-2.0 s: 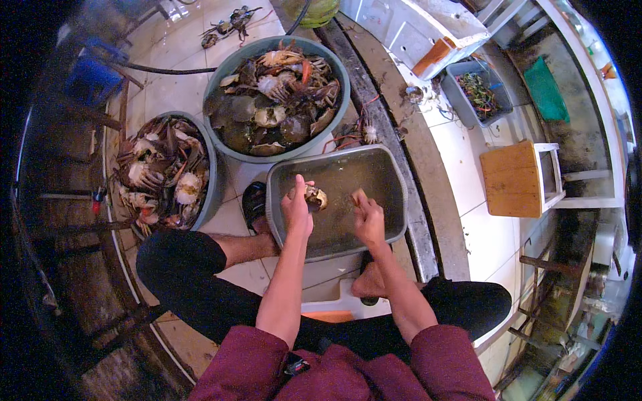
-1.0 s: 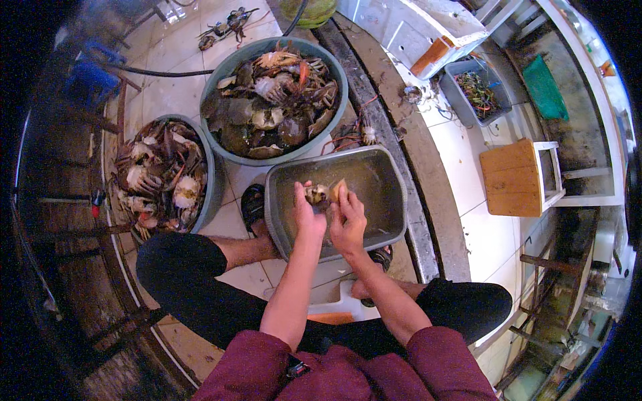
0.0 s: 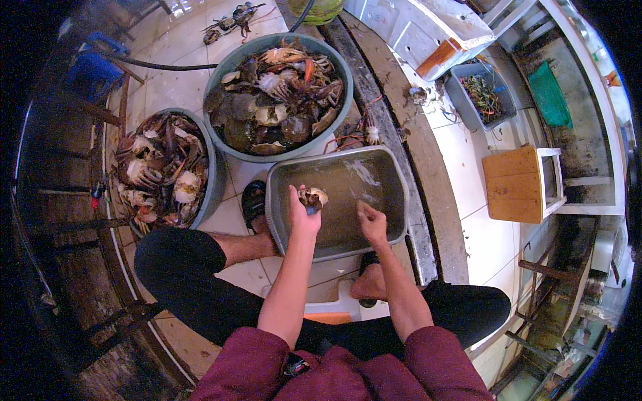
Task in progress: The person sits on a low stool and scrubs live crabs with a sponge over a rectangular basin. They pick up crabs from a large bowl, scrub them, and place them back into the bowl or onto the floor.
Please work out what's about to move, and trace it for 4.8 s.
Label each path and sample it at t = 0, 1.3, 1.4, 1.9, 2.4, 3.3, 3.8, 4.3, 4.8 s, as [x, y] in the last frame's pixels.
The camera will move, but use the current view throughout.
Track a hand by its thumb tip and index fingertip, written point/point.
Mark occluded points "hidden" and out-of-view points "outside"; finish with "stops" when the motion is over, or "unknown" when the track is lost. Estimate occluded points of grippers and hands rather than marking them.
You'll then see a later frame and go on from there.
tan scrubbing sponge: [361, 208] [317, 209] [313, 212] [322, 198] [333, 177] [325, 189] [329, 196] [331, 203] [340, 207]
dark crab top shell: [312, 198] [306, 198] [309, 196] [319, 198] [321, 201] [317, 190] [310, 187] [309, 201] [314, 215]
left hand: [288, 186]/[302, 186] [294, 180]/[309, 185] [288, 180]/[308, 183] [313, 180]/[325, 180] [314, 178]/[325, 178] [305, 173]/[315, 169] [294, 169]/[305, 165] [297, 182]/[306, 179] [311, 203]/[313, 198]
right hand: [363, 211]/[363, 201] [325, 223]/[320, 205] [322, 229]/[314, 212] [335, 215]/[323, 195] [340, 199]/[334, 177] [331, 219]/[318, 198] [337, 219]/[328, 196] [339, 218]/[333, 203] [340, 211]/[337, 205]

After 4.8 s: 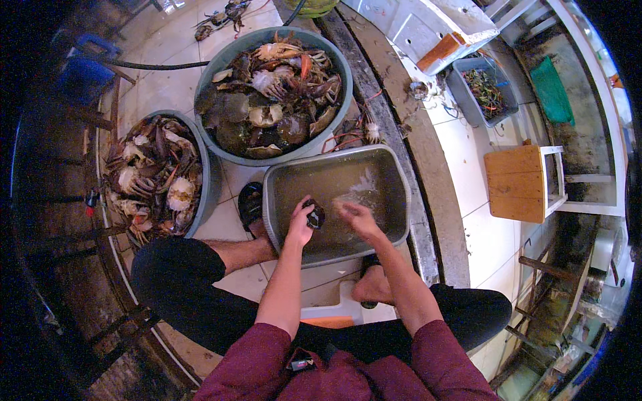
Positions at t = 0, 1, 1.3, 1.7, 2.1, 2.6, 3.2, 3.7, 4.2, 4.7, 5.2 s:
tan scrubbing sponge: [341, 207] [362, 210] [369, 214] [362, 217] [358, 217] [367, 209] [370, 204] [374, 202] [378, 207] [385, 223] [388, 221]
dark crab top shell: [314, 215] [277, 169] [262, 150] stops
pale crab body with legs: [371, 131] [371, 131] [371, 131] [371, 131] [371, 131] [371, 131] [371, 131] [375, 125] [394, 106] [348, 189] [322, 203]
red and dark binding string: [372, 98] [372, 98] [372, 98] [372, 98] [372, 98] [372, 98] [372, 98] [372, 98] [404, 126] [366, 179] [353, 169]
left hand: [311, 203]/[313, 197] [249, 130]/[246, 133] [307, 184]/[307, 182] [280, 169]/[274, 166] [259, 150]/[251, 138] [325, 147]/[325, 134] [366, 138]/[374, 138] [367, 128]/[371, 119] [386, 105]/[379, 101] [342, 173]/[343, 179] [325, 197]/[322, 199]
right hand: [341, 211]/[338, 204] [359, 206]/[363, 197] [363, 214]/[368, 205] [354, 222]/[359, 212] [350, 219]/[355, 211] [356, 226]/[360, 206] [344, 239]/[351, 224] [343, 237]/[352, 223] [346, 234]/[355, 222] [358, 224]/[366, 214] [375, 226]/[378, 218]

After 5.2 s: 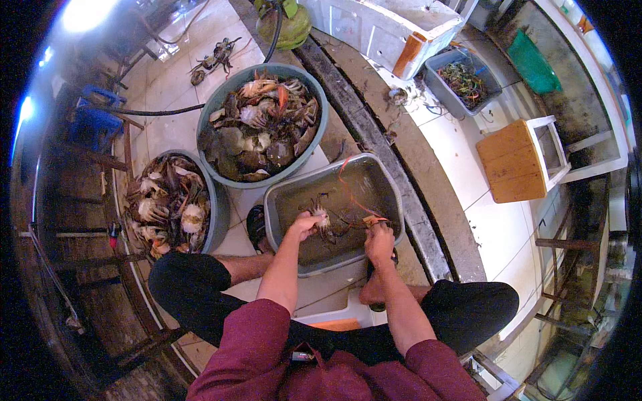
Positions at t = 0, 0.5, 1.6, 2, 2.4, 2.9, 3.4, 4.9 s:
tan scrubbing sponge: [371, 221] [362, 211] [372, 223] stops
pale crab body with legs: [320, 218] [310, 215] [292, 208] [296, 214] [308, 219] [308, 217] [311, 211] [331, 145]
red and dark binding string: [347, 183] [350, 163] [339, 199] [347, 226] [356, 217] [356, 212] [368, 205] [350, 143]
left hand: [323, 213]/[322, 215] [314, 208]/[311, 210] [284, 196]/[290, 195] [290, 200]/[298, 200] [302, 206]/[311, 206] [302, 205]/[309, 206] [304, 201]/[310, 199] [306, 137]/[320, 148]
right hand: [371, 231]/[374, 224] [359, 223]/[366, 213] [338, 224]/[341, 220] [346, 217]/[354, 226] [358, 212]/[362, 222] [370, 204]/[370, 203] [382, 203]/[387, 206] [357, 111]/[362, 113]

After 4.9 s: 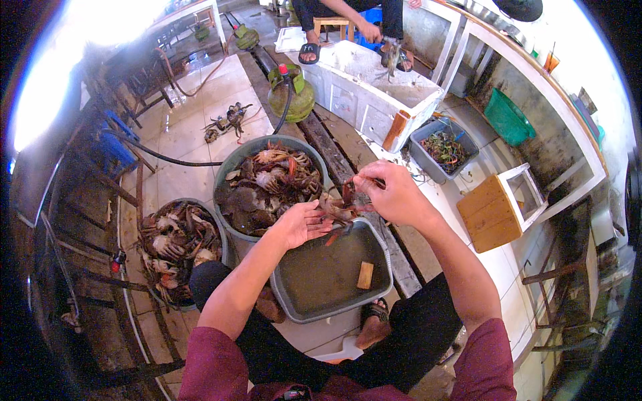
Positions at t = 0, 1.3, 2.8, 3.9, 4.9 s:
pale crab body with legs: [336, 208] [350, 205] [328, 264] stops
red and dark binding string: [351, 206] [375, 211] [448, 226] [475, 148] hidden
left hand: [316, 201]/[326, 210] [345, 188]/[344, 186] [270, 208]/[267, 205] [282, 215]/[283, 211] [298, 278]/[297, 270]
right hand: [358, 181]/[361, 183] [363, 176]/[364, 176] [453, 217]/[452, 219] [477, 146]/[495, 143] [343, 292]/[354, 269]

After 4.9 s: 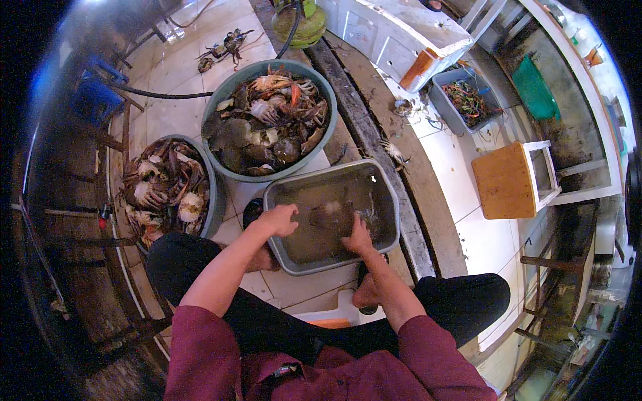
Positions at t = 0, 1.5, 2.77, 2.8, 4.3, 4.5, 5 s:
tan scrubbing sponge: [358, 220] [370, 222] [351, 201] [346, 201] [322, 217] [319, 219] [345, 209]
pale crab body with legs: [330, 214] [332, 219] [318, 217] [316, 217] [318, 229] [318, 228] [319, 221]
left hand: [295, 224]/[294, 214] [339, 220]/[333, 212] [312, 205]/[321, 212] [310, 204]/[320, 210] [310, 218]/[326, 223] [308, 214]/[328, 217] [311, 208]/[326, 213]
right hand: [343, 239]/[357, 215] [363, 231]/[377, 220] [343, 217]/[347, 199] [341, 213]/[344, 193] [327, 236]/[314, 226] [334, 231]/[322, 219] [354, 217]/[352, 205]

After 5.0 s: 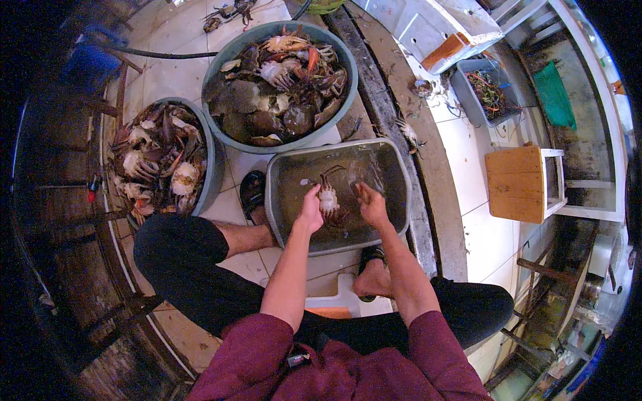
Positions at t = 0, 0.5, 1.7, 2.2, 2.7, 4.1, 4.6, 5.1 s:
tan scrubbing sponge: [357, 190] [328, 194] [374, 198] [361, 187] [364, 194] [343, 186] [360, 179] [345, 197]
pale crab body with legs: [327, 200] [327, 203] [330, 194] [328, 195] [354, 199] [327, 186] [339, 183] [331, 187]
left hand: [317, 184]/[333, 191] [314, 185]/[334, 189] [326, 183]/[330, 186] [317, 177]/[333, 183] [338, 195]/[337, 185] [319, 179]/[327, 182] [329, 177]/[336, 178] [324, 182]/[327, 185]
right hand: [362, 198]/[362, 186] [340, 211]/[324, 195] [374, 209]/[369, 194] [360, 196]/[362, 182] [365, 185]/[354, 188] [342, 204]/[348, 182] [350, 198]/[363, 173] [351, 205]/[357, 187]

